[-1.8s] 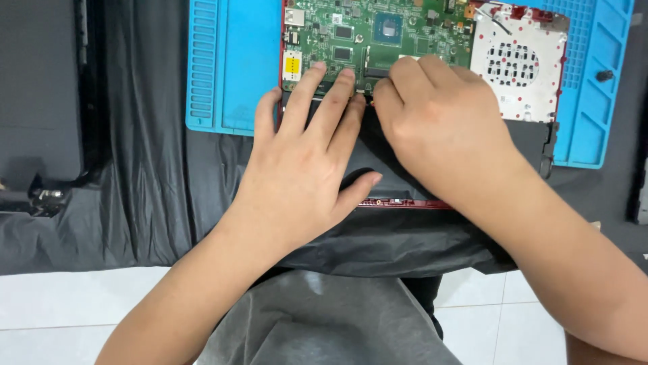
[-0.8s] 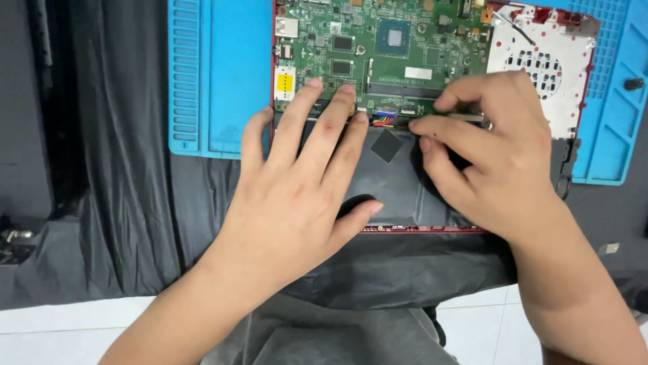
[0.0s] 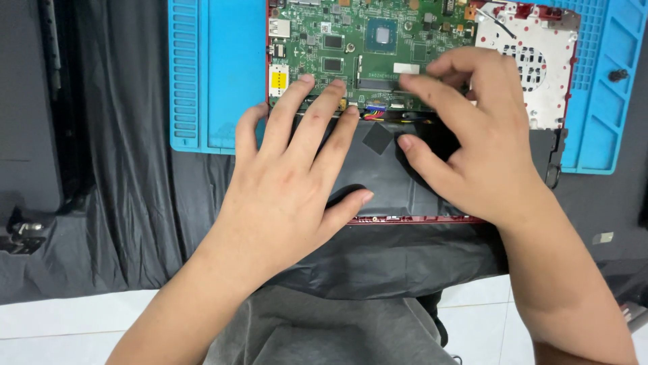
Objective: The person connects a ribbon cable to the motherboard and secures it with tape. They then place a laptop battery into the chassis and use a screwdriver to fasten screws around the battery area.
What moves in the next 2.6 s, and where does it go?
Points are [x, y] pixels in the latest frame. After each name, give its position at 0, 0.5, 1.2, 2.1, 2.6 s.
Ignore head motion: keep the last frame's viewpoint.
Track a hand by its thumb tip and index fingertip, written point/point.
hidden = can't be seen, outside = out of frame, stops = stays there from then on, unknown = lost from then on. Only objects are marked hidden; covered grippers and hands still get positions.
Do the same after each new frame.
open red laptop chassis with motherboard and battery: [415, 106] [415, 106] [407, 99] [417, 100] [391, 87]
left hand: [365, 197]/[347, 108] [278, 132]/[260, 69] [308, 143]/[272, 65] [393, 198]/[416, 155] [375, 160]/[383, 155]
right hand: [406, 140]/[409, 93] [407, 141]/[414, 80] [425, 219]/[449, 162] outside outside

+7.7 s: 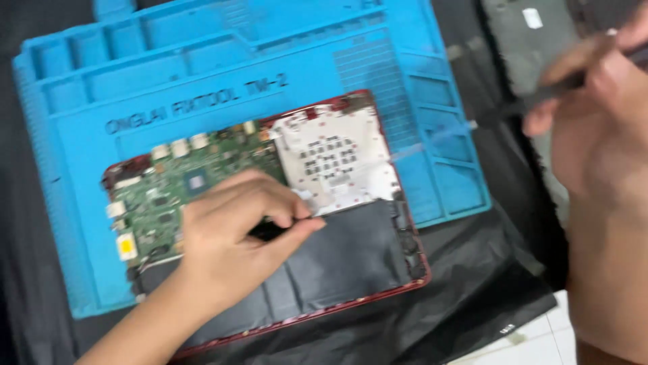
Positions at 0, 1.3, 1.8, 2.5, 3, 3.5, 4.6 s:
black screwdriver with blue tape: hidden [456, 166] [451, 167] [538, 137] [535, 145] [529, 142] [524, 134]
left hand: [321, 219]/[282, 223] [329, 238]/[326, 222] [397, 212]/[381, 184] [433, 149]/[424, 149] [437, 148]/[432, 139] [423, 151]/[421, 149] [428, 150]/[426, 146]

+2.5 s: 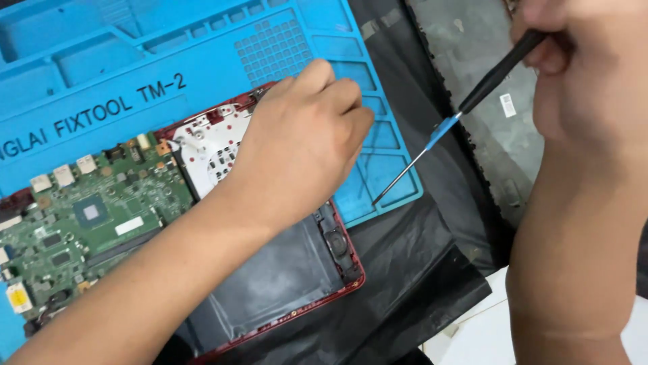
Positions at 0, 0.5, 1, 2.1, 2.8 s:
black screwdriver with blue tape: [466, 107] [464, 117] [460, 114] [453, 106] [450, 107]
left hand: [358, 136]/[347, 137] [363, 134]/[356, 124] [349, 138]/[346, 137] [354, 136]/[351, 132] [351, 124]/[347, 117]
right hand: [551, 10]/[533, 46] [556, 20]/[543, 61] [554, 31]/[542, 61] [543, 23]/[526, 48] [534, 24]/[516, 49]

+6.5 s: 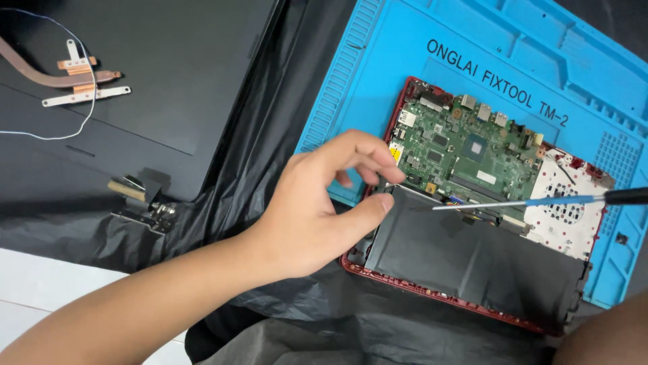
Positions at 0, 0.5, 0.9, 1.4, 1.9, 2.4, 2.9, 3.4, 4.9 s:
black screwdriver with blue tape: hidden hidden hidden [518, 194] [515, 182] [520, 204] [517, 229] [539, 214] [488, 216]
left hand: [388, 202]/[390, 170] [365, 219]/[381, 196] [366, 221]/[378, 197] [366, 226]/[367, 211] [368, 226]/[376, 198] [370, 227]/[384, 197] [373, 227]/[385, 199] [373, 228]/[387, 198] [373, 223]/[380, 201]

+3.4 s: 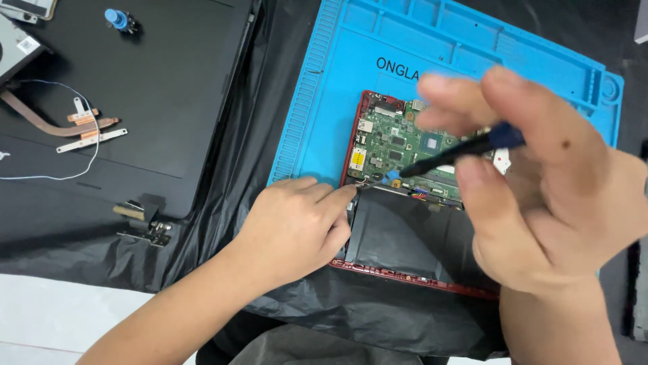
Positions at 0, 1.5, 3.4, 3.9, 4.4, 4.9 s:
black screwdriver with blue tape: [425, 165] [402, 178] hidden [515, 139] [516, 147] [497, 166]
left hand: [342, 219]/[350, 192] [341, 214]/[344, 195] [344, 284]/[369, 181] [342, 277]/[367, 184] [342, 278]/[364, 184] [426, 237]/[428, 185]
right hand: [456, 154]/[510, 57] [432, 173]/[465, 126] unknown

